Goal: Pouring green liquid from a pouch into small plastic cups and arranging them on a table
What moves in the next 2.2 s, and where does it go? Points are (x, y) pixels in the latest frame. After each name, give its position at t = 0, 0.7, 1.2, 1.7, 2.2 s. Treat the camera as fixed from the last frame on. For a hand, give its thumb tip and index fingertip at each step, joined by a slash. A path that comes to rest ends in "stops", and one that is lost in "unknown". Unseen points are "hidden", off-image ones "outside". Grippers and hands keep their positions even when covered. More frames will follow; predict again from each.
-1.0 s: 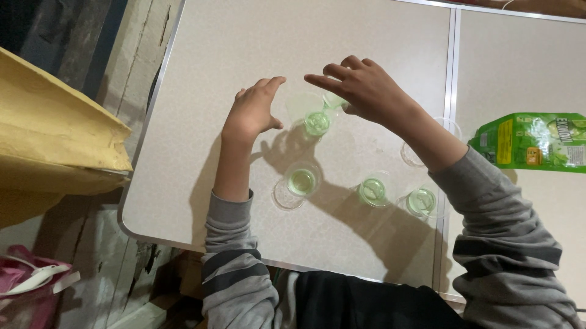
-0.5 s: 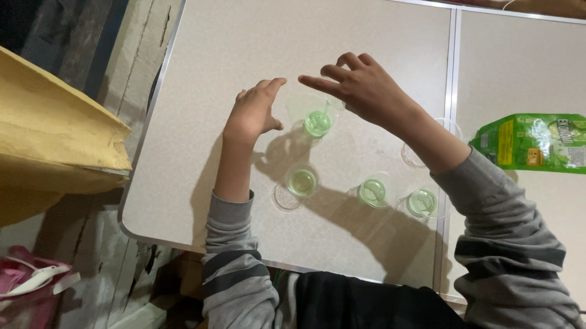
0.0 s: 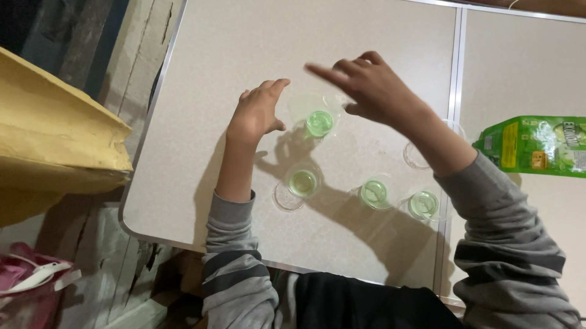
clear plastic cup with green liquid: (315, 117) (315, 117) (317, 123) (307, 112) (289, 126)
clear plastic cup: (342, 97) (381, 126) (373, 133) stops
left hand: (284, 130)/(286, 82) (312, 149)/(323, 94) (312, 143)/(329, 103) (313, 137)/(315, 86) (297, 150)/(301, 97)
right hand: (345, 103)/(309, 65) (386, 154)/(374, 111) (401, 161)/(385, 90) (441, 161)/(436, 95) (447, 159)/(448, 94)

